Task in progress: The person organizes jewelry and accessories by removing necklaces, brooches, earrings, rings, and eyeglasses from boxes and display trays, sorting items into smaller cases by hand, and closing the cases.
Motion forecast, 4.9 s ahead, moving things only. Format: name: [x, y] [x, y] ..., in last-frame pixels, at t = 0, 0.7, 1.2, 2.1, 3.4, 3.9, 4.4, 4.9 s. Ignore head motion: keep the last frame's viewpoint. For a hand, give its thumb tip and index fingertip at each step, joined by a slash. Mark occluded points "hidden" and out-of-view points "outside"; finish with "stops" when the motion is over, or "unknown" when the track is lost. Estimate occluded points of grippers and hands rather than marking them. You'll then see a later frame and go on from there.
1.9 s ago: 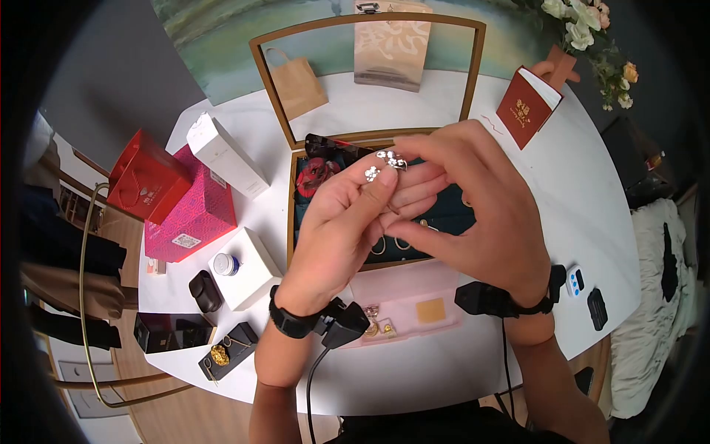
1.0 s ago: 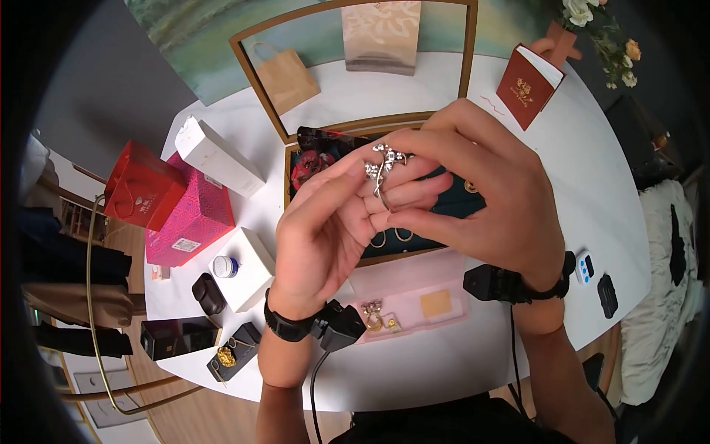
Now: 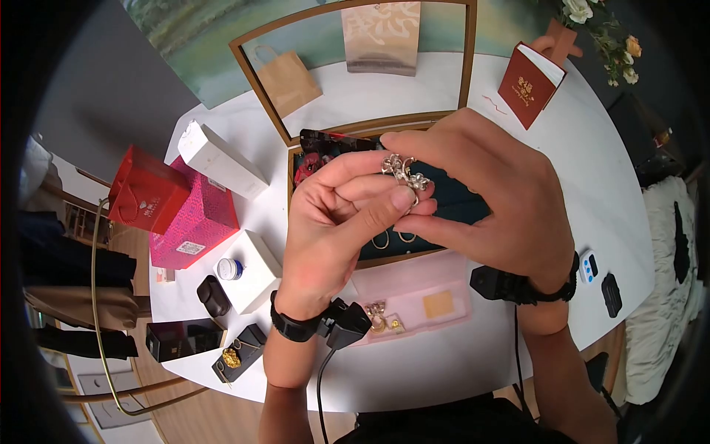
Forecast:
silver flower brooch: [405, 176] [384, 167] [386, 181] [386, 185] [391, 186] stops
left hand: [395, 195]/[399, 150] [396, 191]/[366, 135] [397, 195]/[363, 152] [392, 199]/[365, 156] [395, 203]/[371, 158] [398, 202]/[382, 163] [394, 198]/[386, 163] [391, 195]/[383, 157]
right hand: [420, 216]/[406, 144] [419, 185]/[413, 170] [420, 192]/[418, 180] [424, 189]/[420, 183] [420, 190]/[416, 181] [420, 191]/[418, 184] [417, 188]/[408, 174] [421, 188]/[416, 175]

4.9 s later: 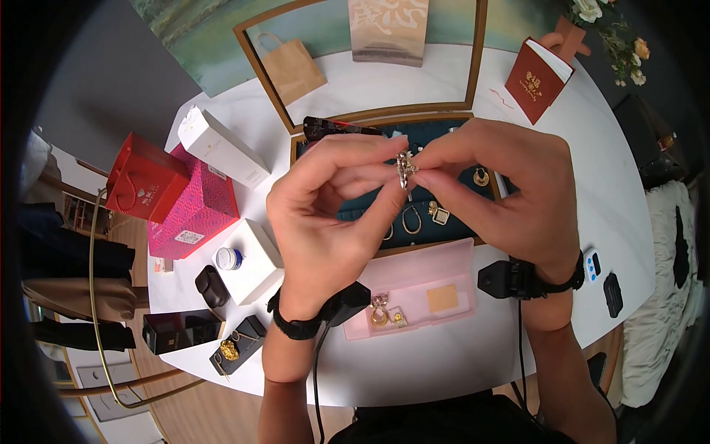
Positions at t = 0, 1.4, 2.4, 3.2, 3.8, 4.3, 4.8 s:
silver flower brooch: [405, 172] [398, 155] [387, 115] [418, 143] [459, 166] [464, 176] [459, 177]
left hand: [402, 182]/[395, 141] [393, 160]/[392, 122] [369, 137]/[366, 96] [406, 165]/[410, 153] [345, 156]/[347, 116] [346, 174]/[349, 125] [345, 164]/[355, 119]
right hand: [434, 176]/[429, 161] [429, 209]/[413, 139] [424, 162]/[420, 152] [444, 150]/[439, 150] [470, 159]/[467, 164] [475, 171]/[472, 174] [468, 171]/[468, 172]

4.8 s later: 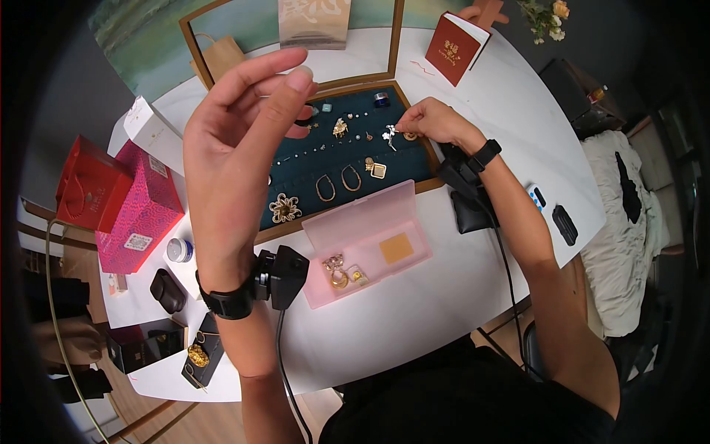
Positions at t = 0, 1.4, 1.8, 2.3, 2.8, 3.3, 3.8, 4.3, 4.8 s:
left hand: [297, 76]/[300, 56] [288, 76]/[294, 54] [294, 74]/[292, 54] [300, 74]/[297, 54] [200, 69]/[191, 130] [194, 90]/[174, 147] [198, 88]/[182, 141] [229, 105]/[210, 137] [256, 152]/[239, 151]
right hand: [397, 129]/[398, 130] [401, 135]/[402, 127] [396, 132]/[397, 121] [398, 137]/[398, 127] [431, 77]/[437, 80] [418, 135]/[413, 119] [413, 140]/[409, 123] [409, 129]/[408, 113] [420, 119]/[419, 99]

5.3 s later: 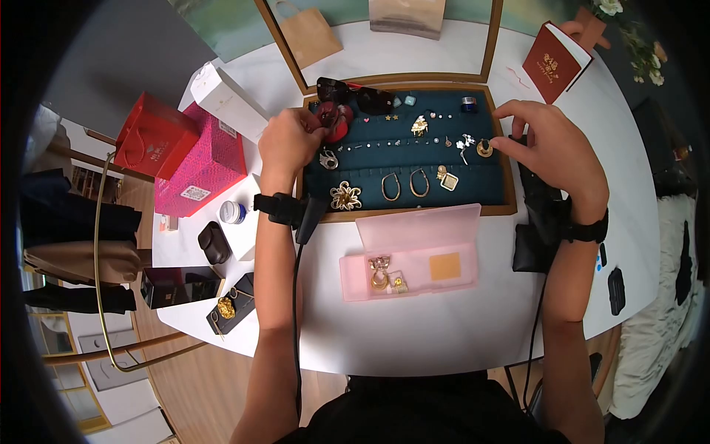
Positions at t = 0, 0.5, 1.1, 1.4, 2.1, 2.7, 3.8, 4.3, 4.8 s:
left hand: [325, 134]/[315, 130] [355, 148]/[353, 138] [349, 139]/[353, 135] [378, 116]/[376, 116] [420, 120]/[422, 129] [432, 142]/[430, 118] [427, 148]/[422, 109] [441, 142]/[435, 126] [428, 125]/[422, 122]
right hand: [500, 142]/[505, 119] [498, 143]/[500, 118] [497, 144]/[501, 119] [467, 138]/[470, 120] [451, 142]/[460, 134] [454, 129]/[456, 124] [458, 132]/[466, 126] [453, 138]/[463, 134] [457, 137]/[460, 124]

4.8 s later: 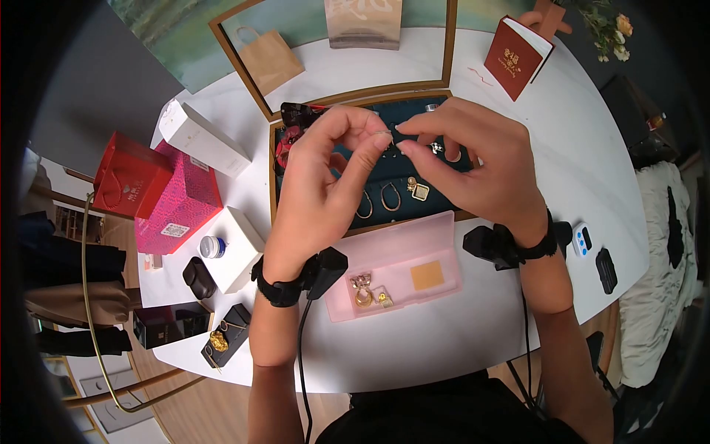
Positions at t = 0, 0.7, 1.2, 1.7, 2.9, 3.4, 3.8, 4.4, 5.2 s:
tiny stud earring: [392, 134] [402, 139] [400, 132] [392, 126] [378, 125] [381, 127] [381, 120] [389, 133] [394, 142]
left hand: [387, 143]/[381, 140] [398, 152]/[390, 143] [394, 144]/[387, 139] [386, 140]/[377, 133] [368, 140]/[368, 125] [374, 143]/[367, 136] [376, 136]/[379, 129] [382, 150]/[378, 140] [383, 156]/[381, 149]
right hand: [416, 151]/[418, 138] [415, 144]/[421, 135] [414, 142]/[422, 134] [417, 136]/[419, 113] [419, 134]/[419, 114] [418, 137]/[418, 116] [420, 136]/[421, 118] [414, 149]/[413, 128] [408, 159]/[405, 140]

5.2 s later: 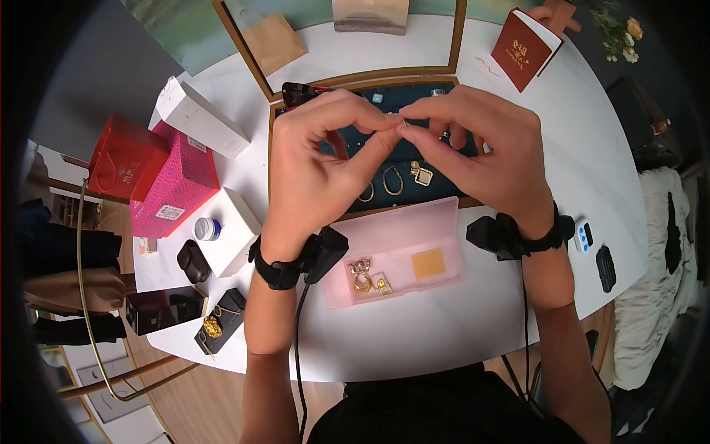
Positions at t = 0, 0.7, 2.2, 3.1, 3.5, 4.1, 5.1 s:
left hand: [390, 134]/[388, 127] [316, 104]/[313, 96] [324, 103]/[319, 104] [327, 104]/[321, 103] [318, 102]/[314, 99] [263, 94]/[263, 90] [242, 93]/[250, 100]
right hand: [416, 138]/[414, 117] [418, 125]/[423, 118] [416, 196]/[418, 194] [422, 196]/[423, 190] [426, 189]/[427, 186] [328, 141]/[331, 135] [330, 138]/[328, 135]

